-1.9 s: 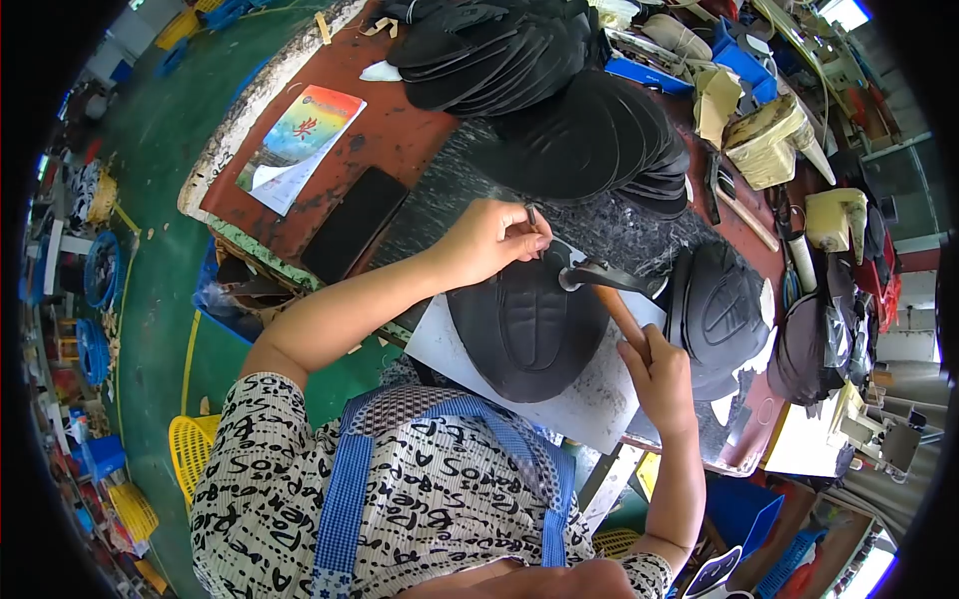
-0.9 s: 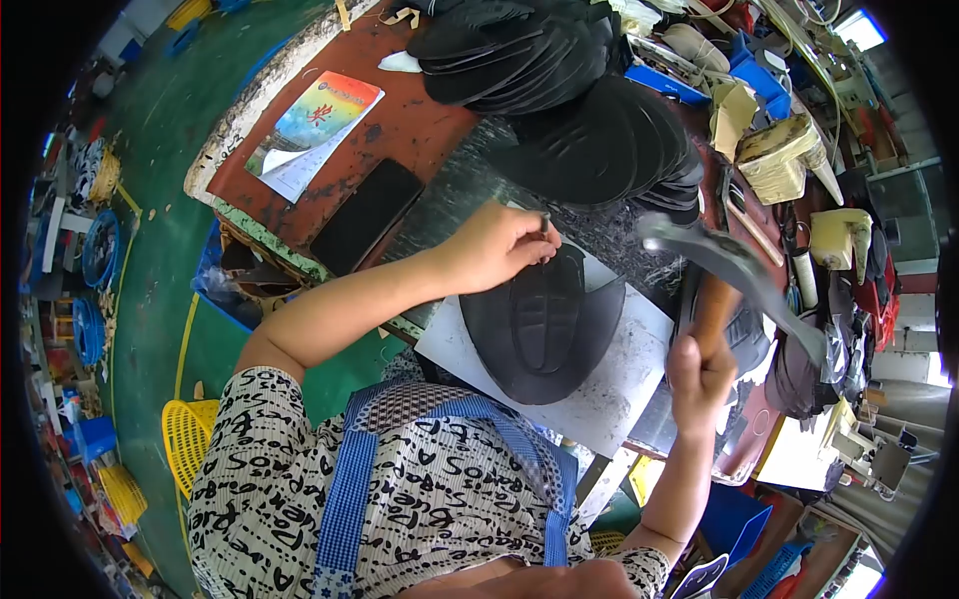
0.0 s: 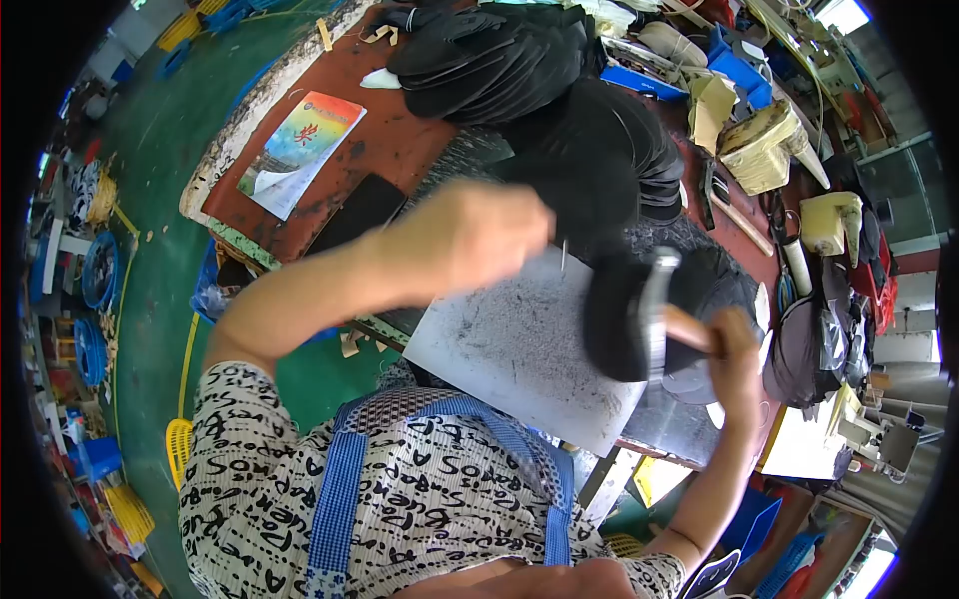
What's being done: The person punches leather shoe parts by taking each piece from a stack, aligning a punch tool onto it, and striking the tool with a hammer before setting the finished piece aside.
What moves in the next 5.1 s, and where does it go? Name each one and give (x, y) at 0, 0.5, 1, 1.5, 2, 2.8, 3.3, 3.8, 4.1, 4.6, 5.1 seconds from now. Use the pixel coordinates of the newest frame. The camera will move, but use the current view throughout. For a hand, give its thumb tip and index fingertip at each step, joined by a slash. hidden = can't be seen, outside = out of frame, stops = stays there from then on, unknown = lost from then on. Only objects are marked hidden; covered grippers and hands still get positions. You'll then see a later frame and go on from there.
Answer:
hammer with wooden handle: (674, 322) (607, 313) (761, 335) (658, 274) (546, 301) (619, 305) (674, 272) (640, 268) (757, 323) (541, 311) (696, 302)
small metal punch: (563, 255) (531, 235) (547, 259) (516, 227) (576, 184) (510, 214) (522, 225) (505, 217) (527, 241) (595, 169) (494, 273)
black leather shoe upper: (637, 314) (697, 309) (697, 309) (697, 309) (697, 309) hidden hidden hidden hidden hidden hidden
black leather shoe upper: (572, 187) (521, 332) (521, 332) (521, 332) (507, 335) (716, 312) (716, 312) (716, 312) (716, 312) (716, 312) hidden
black leather shoe upper: hidden (570, 147) (570, 147) (570, 147) (582, 137) (515, 323) (515, 323) (515, 323) (515, 323) (527, 318) (716, 304)
black leather shoe upper: hidden hidden hidden hidden hidden (583, 138) (583, 138) (583, 138) (583, 138) (603, 127) (526, 322)
left hand: (525, 257)/(529, 240) (539, 250)/(539, 253) (540, 267)/(539, 258) (522, 248)/(527, 246) (573, 187)/(551, 184) (526, 235)/(525, 238) (526, 250)/(524, 244) (511, 232)/(518, 236) (519, 250)/(520, 244) (582, 174)/(568, 166) (489, 301)/(482, 290)
right hand: (715, 342)/(716, 329) (620, 357)/(639, 368) (683, 353)/(673, 364) (648, 322)/(659, 344) (590, 322)/(596, 304) (629, 353)/(644, 359) (648, 320)/(656, 342) (628, 314)/(645, 337) (684, 337)/(658, 349) (611, 311)/(609, 296) (687, 355)/(697, 362)

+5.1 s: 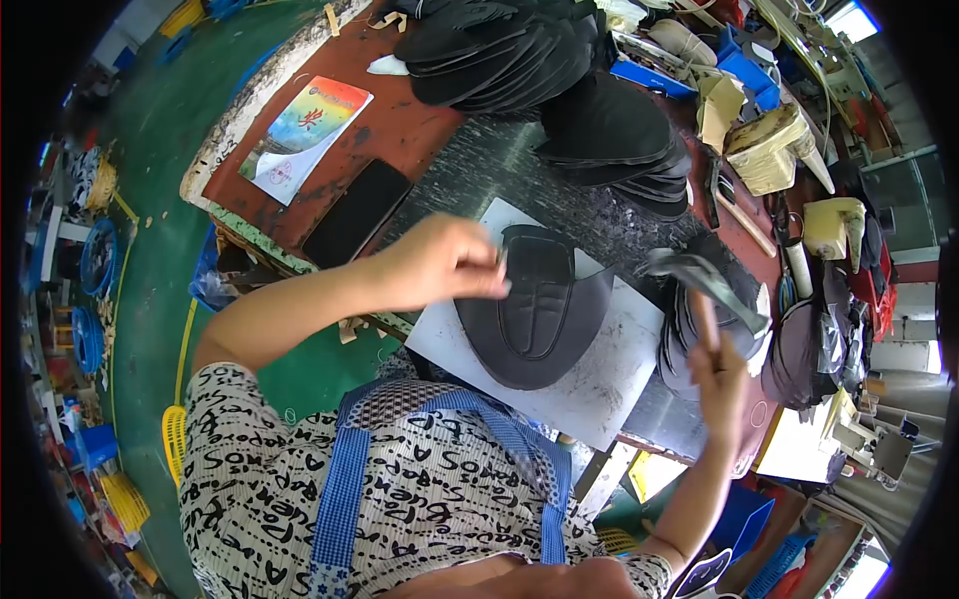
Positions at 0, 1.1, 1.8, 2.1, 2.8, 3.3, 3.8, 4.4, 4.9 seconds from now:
hammer with wooden handle: (701, 299) (664, 267) (581, 290) (560, 316) (615, 301) (607, 292) (635, 278) (760, 334) (542, 305)
small metal punch: (502, 264) (532, 209) (553, 151) (618, 152) (536, 212) (532, 218) (531, 213) (548, 233) (617, 159)
black leather shoe upper: (533, 313) (533, 313) (524, 314) (532, 328) (716, 304) stops
black leather shoe upper: (607, 124) (607, 124) (607, 124) (626, 118) (530, 315) stops
left hand: (496, 292)/(489, 281) (539, 225)/(544, 228) (561, 195)/(545, 190) (606, 158)/(591, 149) (549, 234)/(547, 236) (545, 238)/(549, 234) (542, 232)/(544, 234) (540, 249)/(543, 242) (609, 166)/(602, 157)
right hand: (690, 352)/(700, 360) (646, 313)/(657, 335) (607, 321)/(620, 307) (620, 321)/(622, 310) (627, 348)/(644, 358) (624, 339)/(644, 349) (631, 322)/(645, 334) (702, 351)/(680, 363) (606, 310)/(601, 295)

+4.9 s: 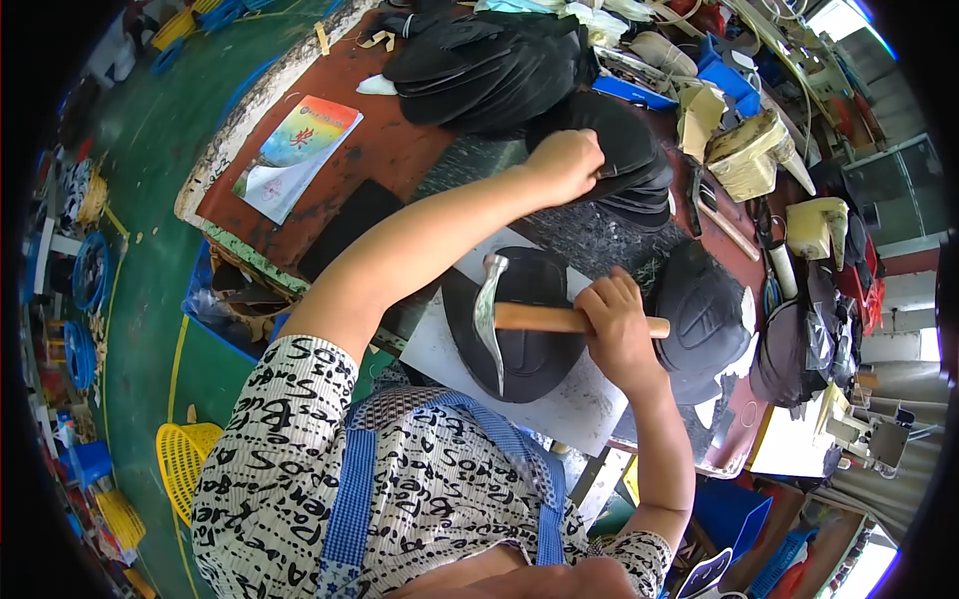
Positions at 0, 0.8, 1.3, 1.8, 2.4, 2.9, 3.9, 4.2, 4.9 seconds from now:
hammer with wooden handle: (530, 317) (598, 302) (684, 278) (645, 264) (577, 277) (538, 308) (626, 301) (594, 307) (632, 278)
small metal punch: (599, 174) (515, 220) (529, 233) (514, 220) (517, 179) (585, 156) (520, 226) (522, 233) (509, 229)
black leather shoe upper: (517, 334) (704, 306) (704, 306) (704, 306) (704, 306) (704, 306) hidden hidden hidden
black leather shoe upper: (602, 132) (522, 321) (522, 321) (522, 321) (519, 321) (520, 325) (707, 315) stops
black leather shoe upper: hidden (590, 138) (590, 138) (590, 138) (590, 138) (605, 142) (704, 306) stops
left hand: (592, 181)/(585, 172) (529, 235)/(529, 240) (532, 252)/(529, 246) (520, 236)/(526, 241) (534, 198)/(528, 206) (574, 177)/(553, 161) (534, 247)/(534, 247) (535, 252)/(533, 253) (520, 249)/(523, 251)
right hand: (592, 320)/(586, 306) (614, 347)/(630, 356) (658, 321)/(657, 343) (636, 304)/(646, 328) (593, 318)/(605, 312) (590, 316)/(590, 301) (631, 351)/(643, 361) (608, 348)/(627, 358) (627, 319)/(634, 341)

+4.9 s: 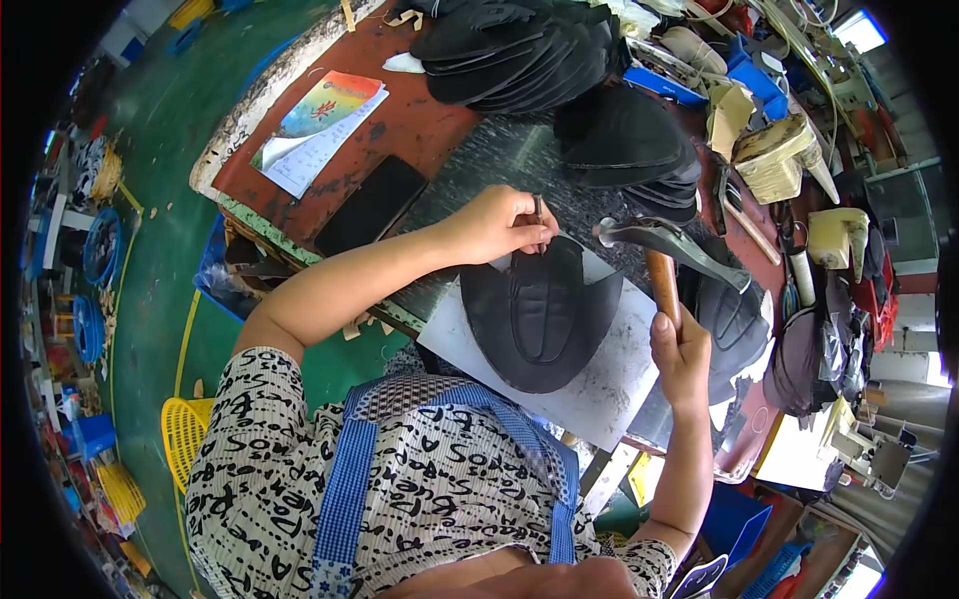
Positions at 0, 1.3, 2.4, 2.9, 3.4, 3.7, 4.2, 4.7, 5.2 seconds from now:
hammer with wooden handle: (661, 271) (770, 306) (660, 293) (767, 313) (579, 313) (598, 327) (728, 303) (623, 275) (637, 264)
small metal punch: (538, 213) (479, 334) (560, 218) (567, 228) (548, 222) (535, 218) (512, 212) (538, 207) (525, 200)
black leather shoe upper: (623, 133) (551, 316) (546, 321) (546, 321) (536, 321) (582, 324) (735, 317) stops
black leather shoe upper: hidden (625, 141) (625, 141) (625, 141) (625, 141) (647, 132) (534, 308) stops
left hand: (548, 234)/(551, 236) (470, 336)/(478, 323) (568, 241)/(567, 242) (564, 249)/(568, 244) (644, 174)/(625, 156) (630, 137)/(614, 132) (522, 239)/(514, 244) (548, 223)/(546, 226) (533, 217)/(541, 220)
right hand: (654, 313)/(658, 336) (773, 340)/(783, 341) (654, 332)/(658, 340) (733, 356)/(697, 357) (620, 331)/(627, 315) (647, 344)/(649, 326) (719, 343)/(721, 349) (638, 324)/(655, 338) (637, 305)/(644, 327)

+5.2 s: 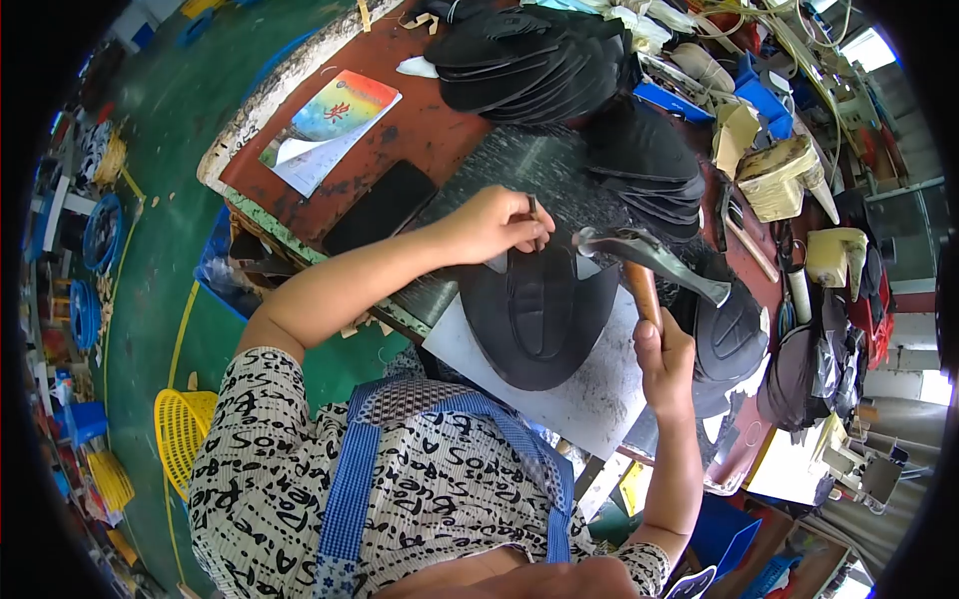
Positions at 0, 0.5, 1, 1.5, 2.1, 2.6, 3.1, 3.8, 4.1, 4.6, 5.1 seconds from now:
hammer with wooden handle: (640, 279) (690, 295) (555, 312) (763, 326) (620, 311) (644, 299) (754, 316) (584, 344) (778, 316) (626, 323) (789, 332)
small metal punch: (533, 211) (558, 245) (647, 181) (479, 327) (560, 230) (580, 258) (559, 235) (654, 171) (554, 313) (563, 225) (574, 239)
black leather shoe upper: (538, 317) (538, 317) (542, 324) (731, 319) (737, 316) (737, 316) (737, 316) (737, 316) hidden hidden hidden
black leather shoe upper: (641, 144) (641, 144) (662, 146) (552, 323) (547, 329) (547, 329) (547, 329) (580, 318) (731, 319) (737, 285) (737, 285)
black leather shoe upper: hidden hidden hidden (644, 148) (644, 148) (644, 148) (644, 148) (670, 148) (597, 299) (544, 323) (544, 323)
left hand: (541, 228)/(548, 231) (549, 257)/(551, 247) (641, 186)/(632, 179) (470, 332)/(467, 320) (571, 249)/(570, 249) (575, 266)/(574, 257) (561, 253)/(566, 248) (649, 178)/(637, 168) (522, 297)/(536, 297) (572, 246)/(572, 246) (573, 262)/(571, 252)
right hand: (639, 318)/(644, 340) (647, 323)/(649, 344) (610, 319)/(609, 302) (773, 362)/(784, 358) (629, 354)/(647, 365) (641, 339)/(650, 355) (723, 357)/(694, 350) (646, 347)/(644, 335) (778, 357)/(789, 352) (641, 367)/(656, 378) (745, 370)/(712, 361)

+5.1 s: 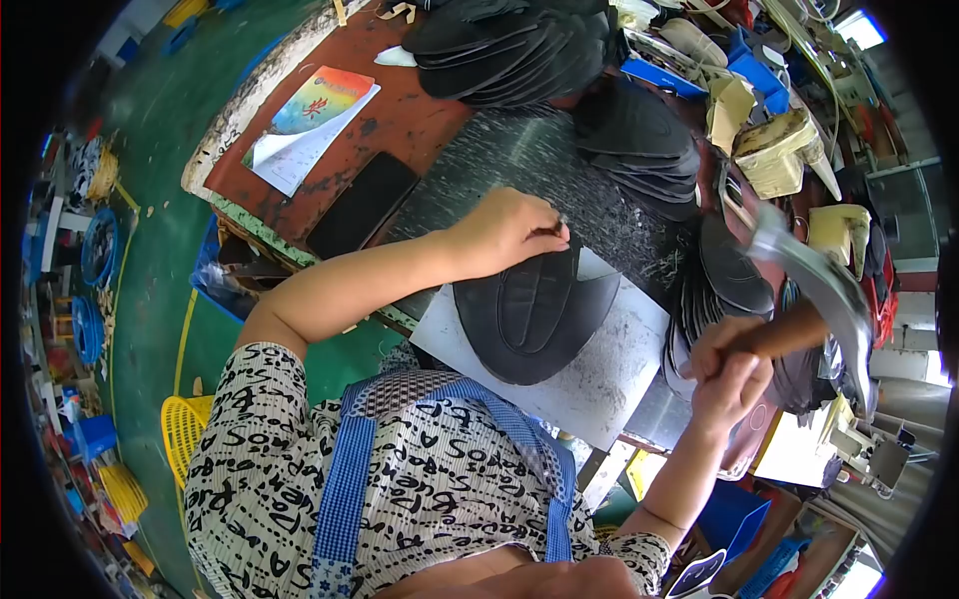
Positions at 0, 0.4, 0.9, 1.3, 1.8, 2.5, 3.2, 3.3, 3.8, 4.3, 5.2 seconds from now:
hammer with wooden handle: (794, 317) (671, 276) (625, 269) (550, 308) (780, 284) (630, 311) (679, 296) (694, 299) (569, 313) (783, 286) (625, 290)
small metal punch: (562, 223) (540, 205) (607, 172) (646, 154) (483, 340) (561, 239) (550, 227) (552, 231) (639, 146) (596, 235) (544, 211)
black leather shoe upper: (533, 311) (533, 311) (533, 311) (535, 317) (732, 287) (738, 297) (738, 297) (738, 297) (738, 297) hidden hidden
black leather shoe upper: (634, 121) (634, 121) (634, 121) (653, 120) (547, 328) (540, 334) (540, 334) (540, 334) (529, 331) (729, 301) (738, 304)
black leather shoe upper: hidden hidden hidden hidden (651, 139) (651, 139) (651, 139) (651, 139) (651, 139) (654, 216) (531, 317)
left hand: (562, 247)/(559, 237) (548, 221)/(551, 226) (551, 249)/(550, 244) (641, 160)/(631, 151) (462, 334)/(469, 330) (567, 262)/(571, 259) (556, 252)/(560, 249) (555, 257)/(557, 253) (644, 167)/(623, 151) (571, 240)/(574, 238) (553, 234)/(551, 233)
right hand: (747, 360)/(712, 349) (655, 322)/(656, 345) (623, 318)/(632, 317) (607, 313)/(605, 298) (783, 314)/(792, 322) (640, 360)/(656, 372) (672, 341)/(665, 358) (685, 344)/(671, 355) (611, 336)/(618, 319) (782, 330)/(789, 325) (632, 335)/(652, 349)

